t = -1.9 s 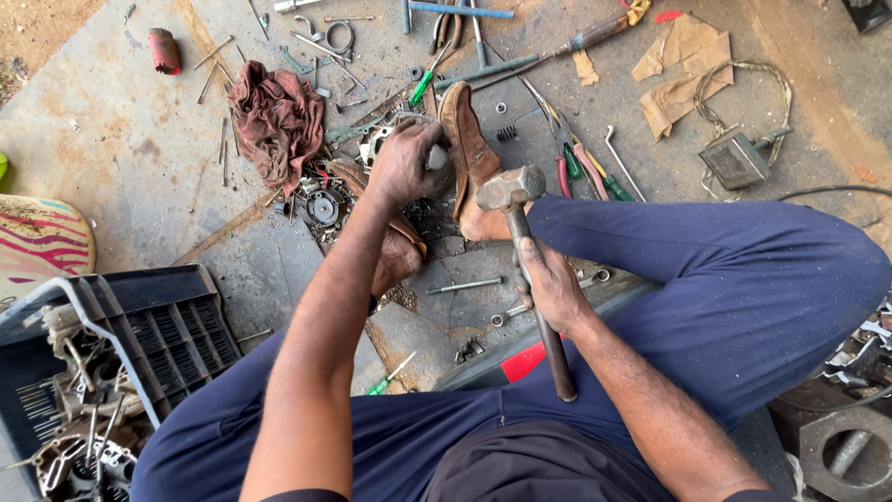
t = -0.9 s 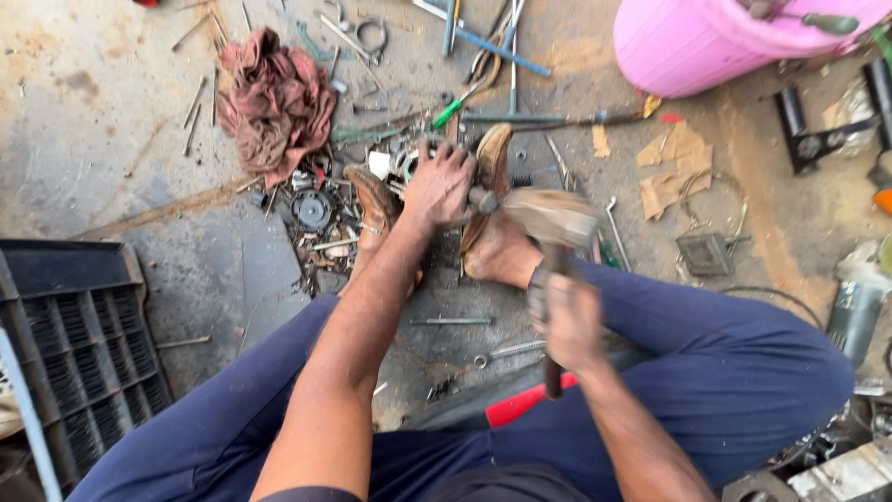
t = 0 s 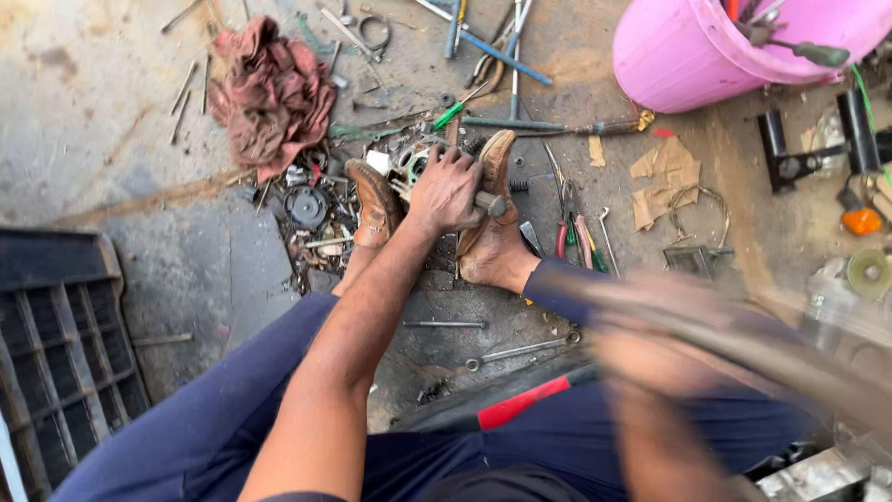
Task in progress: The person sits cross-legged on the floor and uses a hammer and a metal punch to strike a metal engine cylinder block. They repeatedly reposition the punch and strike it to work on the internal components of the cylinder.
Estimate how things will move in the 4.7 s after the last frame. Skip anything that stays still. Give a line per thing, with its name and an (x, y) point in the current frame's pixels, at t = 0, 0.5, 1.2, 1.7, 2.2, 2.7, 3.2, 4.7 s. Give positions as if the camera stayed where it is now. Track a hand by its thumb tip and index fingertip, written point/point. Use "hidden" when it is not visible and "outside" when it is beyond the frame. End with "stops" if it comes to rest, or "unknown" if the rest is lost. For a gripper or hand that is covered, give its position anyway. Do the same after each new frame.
metal-handled sledge hammer: (739, 351) (812, 364) (549, 296) (548, 296) (549, 297) (547, 296) (561, 299) (531, 303)
steel punch: (484, 201) (475, 200) (442, 167) (449, 178) (457, 218) (467, 174) (497, 269) (448, 199)
left hand: (474, 211)/(471, 177) (474, 210)/(474, 184) (471, 176)/(479, 159) (462, 190)/(474, 167) (458, 214)/(475, 171) (504, 195)/(526, 170) (518, 268)/(537, 234) (452, 180)/(460, 157)
right hand: (619, 296)/(582, 300) (664, 290)/(607, 304) (563, 299)/(535, 317) (561, 302)/(530, 320) (561, 303)/(530, 323) (531, 307)/(525, 318) (537, 306)/(531, 307) (509, 317)/(511, 314)

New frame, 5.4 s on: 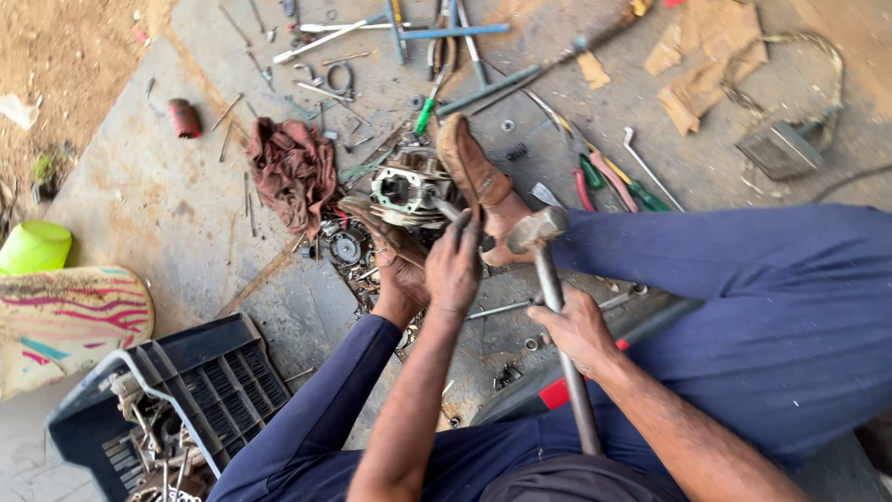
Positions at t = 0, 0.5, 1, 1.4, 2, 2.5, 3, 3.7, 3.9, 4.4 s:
metal-handled sledge hammer: (549, 286) (552, 286) (553, 284) (550, 281) (547, 285) (553, 281) (526, 257) (636, 270) (550, 255) (549, 287)
steel punch: (457, 219) (463, 212) (461, 211) (462, 209) (474, 209) (463, 204) (466, 196) (483, 189) (469, 196) (488, 204)
left hand: (470, 244)/(474, 220) (476, 229)/(472, 201) (471, 225)/(464, 199) (475, 227)/(465, 199) (486, 219)/(466, 196) (464, 195)/(450, 170) (467, 206)/(446, 173) (475, 196)/(457, 170) (470, 204)/(450, 176) (460, 185)/(458, 172)
right hand: (530, 311)/(537, 306) (532, 314)/(540, 307) (535, 312)/(546, 306) (533, 312)/(542, 305) (528, 312)/(539, 306) (529, 303)/(539, 300) (526, 287)/(521, 291) (567, 257)/(566, 273) (566, 280)/(570, 310) (540, 290)/(541, 313)

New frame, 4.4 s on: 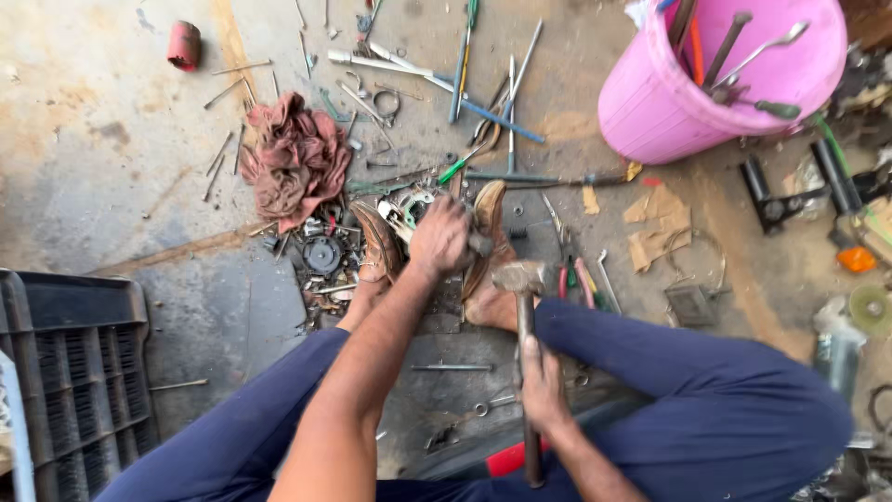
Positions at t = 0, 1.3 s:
metal-handled sledge hammer: (525, 323) (503, 267)
steel punch: (474, 240) (452, 222)
left hand: (457, 214)/(457, 203) (458, 231)/(440, 183)
right hand: (520, 324)/(507, 345) (513, 289)/(505, 309)

